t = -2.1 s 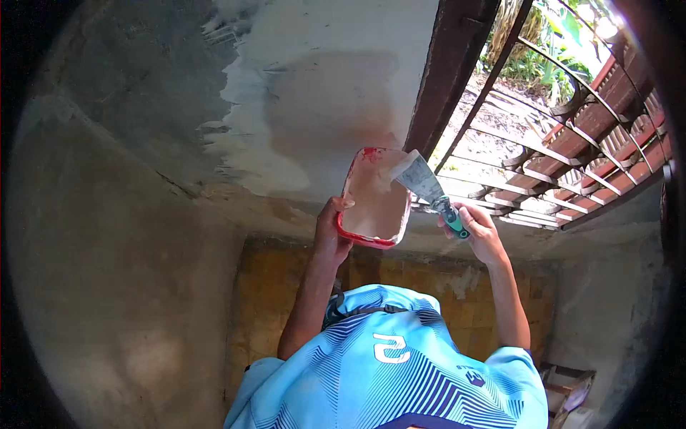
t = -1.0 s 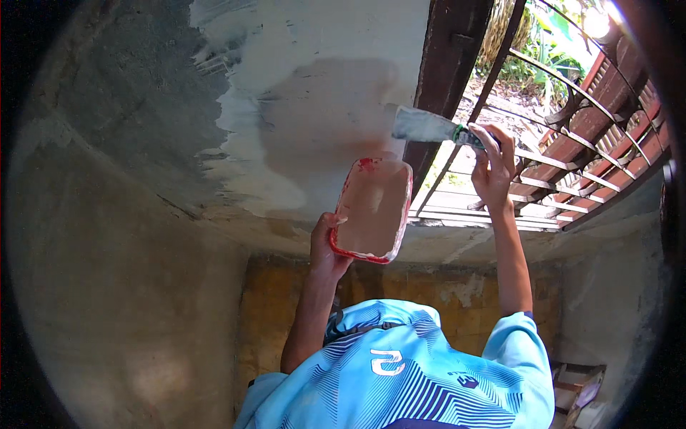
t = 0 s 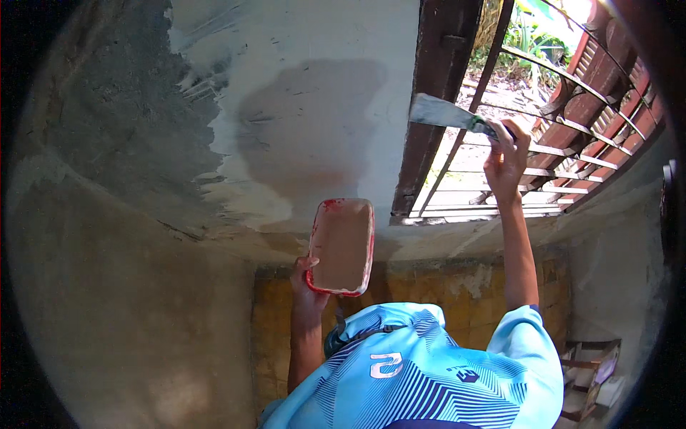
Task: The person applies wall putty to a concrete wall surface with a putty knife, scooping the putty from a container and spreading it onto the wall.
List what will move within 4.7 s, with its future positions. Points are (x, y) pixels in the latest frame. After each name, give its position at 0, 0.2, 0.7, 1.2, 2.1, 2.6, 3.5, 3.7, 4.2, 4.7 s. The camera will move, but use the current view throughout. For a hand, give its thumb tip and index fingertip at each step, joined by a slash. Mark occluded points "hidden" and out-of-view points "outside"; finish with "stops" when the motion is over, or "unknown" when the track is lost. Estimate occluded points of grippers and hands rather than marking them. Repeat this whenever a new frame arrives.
red plastic putty container: (341, 247) (337, 250) (328, 254) (324, 257) (324, 257) (322, 262) (324, 260) (326, 262) stops
putty knife with green handle: (459, 118) (433, 114) (448, 101) (468, 93) (473, 94) (472, 70) (423, 28) (471, 35) outside outside
left hand: (310, 260)/(325, 242) (305, 263)/(321, 244) (293, 267)/(311, 252) (292, 271)/(307, 253) (291, 269)/(307, 253) (291, 275)/(305, 258) (291, 272)/(306, 256) (293, 275)/(309, 257) (298, 273)/(315, 257) (297, 271)/(316, 253)
right hand: (496, 143)/(493, 119) (475, 137)/(465, 112) (486, 129)/(480, 104) (508, 127)/(501, 97) (509, 125)/(504, 99) (509, 104)/(506, 75) (487, 61)/(467, 25) (526, 74)/(510, 37) (503, 31)/outside outside

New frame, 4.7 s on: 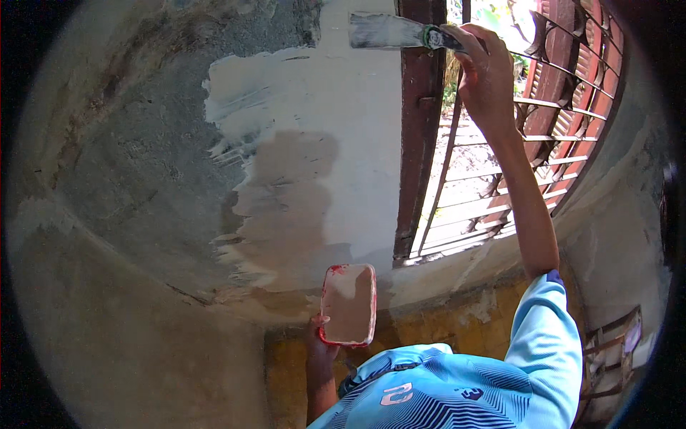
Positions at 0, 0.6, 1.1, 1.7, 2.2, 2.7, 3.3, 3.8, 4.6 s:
putty knife with green handle: (411, 34) (367, 50) (408, 37) (424, 17) (454, 15) (455, 20) (438, 54) (441, 109) (396, 170)
left hand: (320, 318)/(333, 301) (319, 324)/(329, 305) (321, 327)/(328, 305) (319, 322)/(330, 305) (320, 321)/(334, 306) (319, 325)/(329, 307) (315, 327)/(322, 309) (313, 327)/(320, 315) (314, 325)/(323, 310)
right hand: (463, 55)/(451, 28) (424, 73)/(405, 42) (464, 58)/(447, 33) (484, 43)/(461, 13) (507, 48)/(491, 17) (508, 61)/(490, 28) (487, 81)/(477, 58) (486, 140)/(475, 110) (440, 189)/(423, 163)

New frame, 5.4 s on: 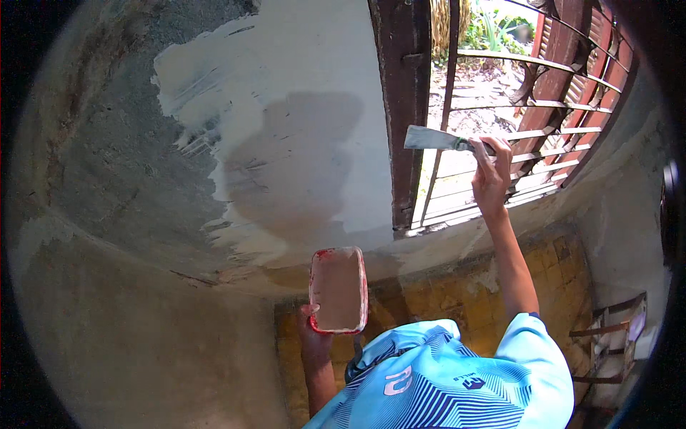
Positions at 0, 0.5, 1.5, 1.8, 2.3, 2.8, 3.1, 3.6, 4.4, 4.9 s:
red plastic putty container: (338, 290) (339, 290) (344, 288) (335, 271) (343, 274) (351, 271) (358, 269) (350, 258) (343, 268) (343, 284)
putty knife with green handle: (448, 142) (436, 152) (379, 248) (417, 257) (418, 268) (394, 268) (415, 268) (446, 254) (436, 232) (394, 155)
left hand: (310, 307)/(322, 292) (310, 307)/(321, 296) (317, 303)/(325, 288) (310, 289)/(315, 274) (319, 289)/(325, 274) (326, 284)/(334, 269) (331, 282)/(339, 271) (325, 271)/(331, 258) (319, 282)/(327, 268) (317, 299)/(326, 283)
right hand: (482, 161)/(473, 139) (472, 174)/(460, 148) (423, 258)/(401, 236) (462, 278)/(438, 250) (452, 257)/(439, 266) (450, 291)/(412, 270) (468, 292)/(433, 267) (484, 276)/(464, 252) (483, 250)/(453, 227) (442, 177)/(420, 149)

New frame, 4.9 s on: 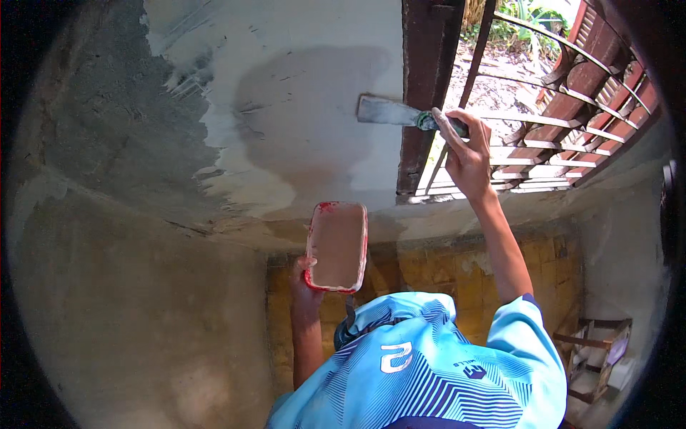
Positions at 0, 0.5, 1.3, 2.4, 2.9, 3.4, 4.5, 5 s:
red plastic putty container: (337, 247) (336, 246) (336, 250) (309, 265) (341, 253) (371, 277) (368, 265) (363, 268)
putty knife with green handle: (407, 116) (420, 112) (468, 94) (477, 135) (380, 237) hidden (322, 259) (336, 260)
left hand: (308, 260)/(319, 244) (306, 260)/(317, 247) (307, 265)/(316, 249) (283, 279)/(292, 265) (313, 261)/(324, 235) (355, 256)/(358, 241) (348, 256)/(351, 241) (343, 255)/(349, 239)
right hand: (456, 147)/(437, 113) (470, 139)/(450, 109) (502, 129)/(489, 95) (494, 162)/(492, 139) (421, 233)/(397, 223) (341, 268)/(334, 266) (338, 262)/(326, 253) (345, 265)/(332, 255)

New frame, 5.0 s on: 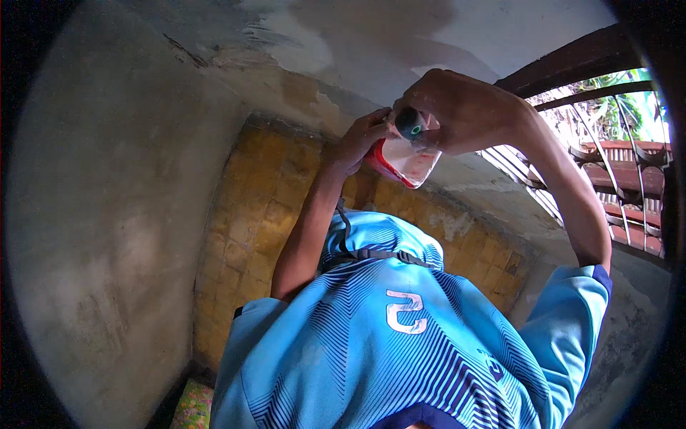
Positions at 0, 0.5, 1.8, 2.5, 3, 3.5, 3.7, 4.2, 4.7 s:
red plastic putty container: (405, 157) (411, 159) (391, 146) (395, 148) (372, 153) (359, 155) stops
putty knife with green handle: (412, 129) (417, 125) (443, 117) (511, 134) (516, 88) (526, 95) (504, 73) (514, 76) (530, 89)
left hand: (397, 130)/(402, 119) (394, 132)/(403, 127) (377, 132)/(376, 136) (367, 137)/(373, 140) (346, 146)/(352, 145) (331, 151)/(343, 148) stops
right hand: (420, 140)/(408, 121) (421, 149)/(406, 121) (476, 79)/(461, 79) (530, 181)/(523, 162) (527, 127)/(532, 119) (537, 130)/(540, 118) (523, 114)/(525, 102) (534, 116)/(535, 103) (545, 123)/(548, 112)

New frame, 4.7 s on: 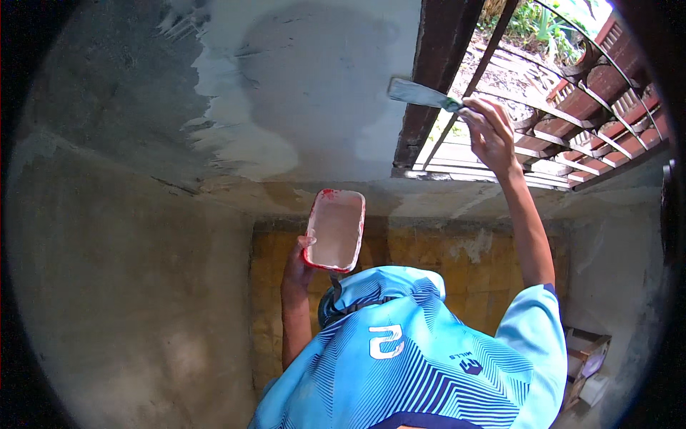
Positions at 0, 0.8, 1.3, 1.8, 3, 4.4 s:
red plastic putty container: (334, 231) (337, 230) (346, 225) (350, 213) (340, 207) (360, 223)
putty knife with green handle: (437, 100) (460, 104) (432, 172) (419, 213) (420, 208) (418, 178)
left hand: (309, 239)/(320, 230) (312, 239)/(324, 228) (320, 234)/(329, 224) (325, 221)/(333, 210) (314, 217)/(324, 207) (331, 233)/(344, 218)
right hand: (469, 119)/(463, 110) (487, 125)/(482, 115) (456, 190)/(453, 179) (449, 221)/(440, 212) (451, 235)/(432, 208) (455, 206)/(432, 182)

